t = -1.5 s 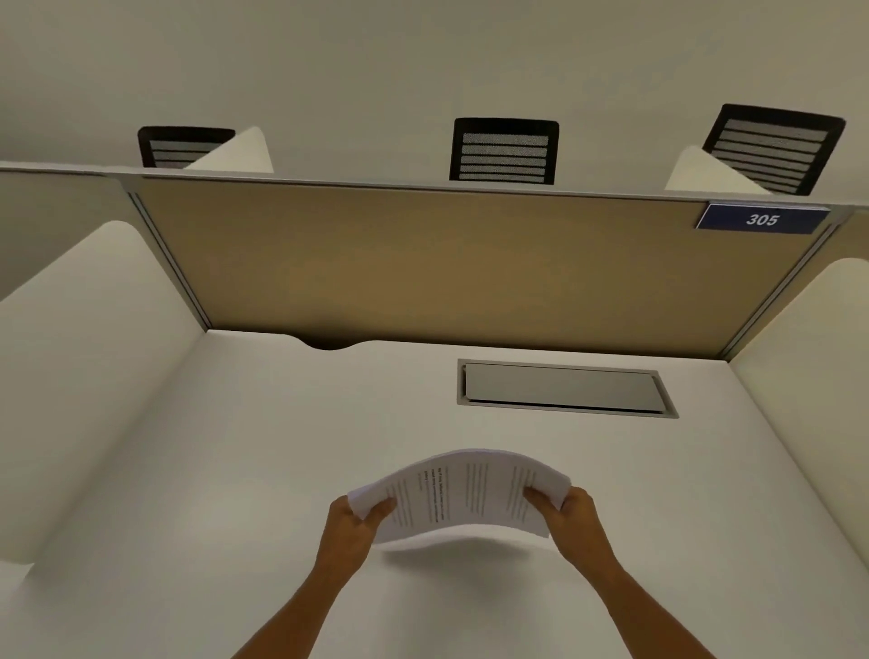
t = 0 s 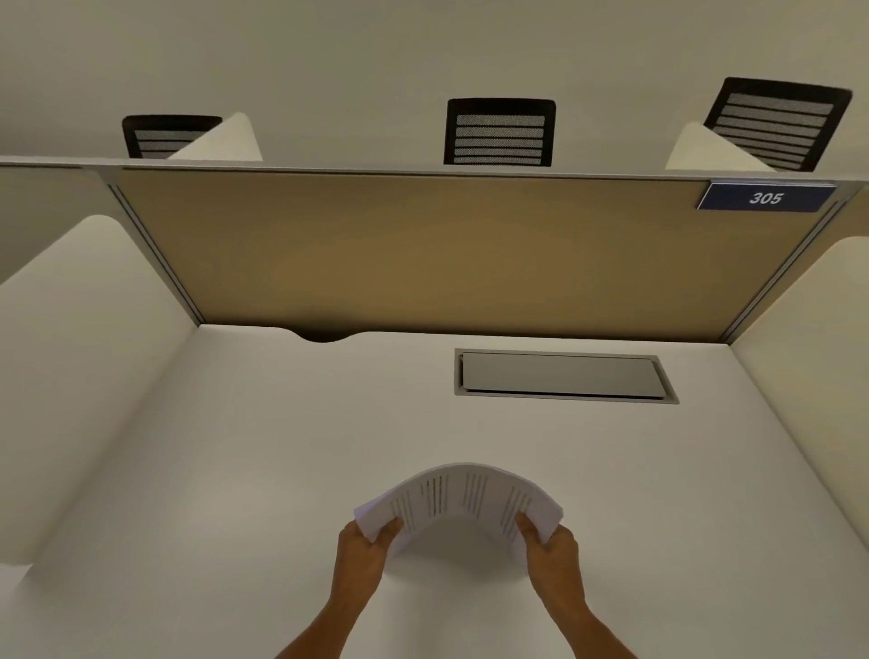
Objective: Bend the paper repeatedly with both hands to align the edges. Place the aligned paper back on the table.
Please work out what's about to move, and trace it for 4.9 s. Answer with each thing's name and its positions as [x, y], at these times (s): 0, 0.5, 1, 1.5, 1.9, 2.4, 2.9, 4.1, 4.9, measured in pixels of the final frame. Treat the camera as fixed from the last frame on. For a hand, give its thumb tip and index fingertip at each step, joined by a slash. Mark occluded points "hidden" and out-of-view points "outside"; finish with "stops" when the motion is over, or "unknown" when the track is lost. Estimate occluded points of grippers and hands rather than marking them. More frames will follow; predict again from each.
stack of printed white paper: [458, 490] [477, 538] [451, 569] [389, 533] [309, 514] [226, 488] [197, 460] stops
left hand: [397, 523]/[392, 499] [358, 501]/[351, 477] [412, 553]/[414, 538] [341, 528]/[346, 520] [262, 513]/[266, 505] [163, 519]/[167, 505] [146, 485]/[147, 476] [128, 487]/[138, 482] [133, 478]/[130, 483]
right hand: [520, 518]/[521, 522] [526, 483]/[524, 479] [493, 488]/[486, 481] [470, 471]/[455, 466] [364, 511]/[362, 502] [272, 484]/[270, 476] [239, 461]/[234, 461] [236, 462]/[237, 467] [235, 465]/[238, 467]

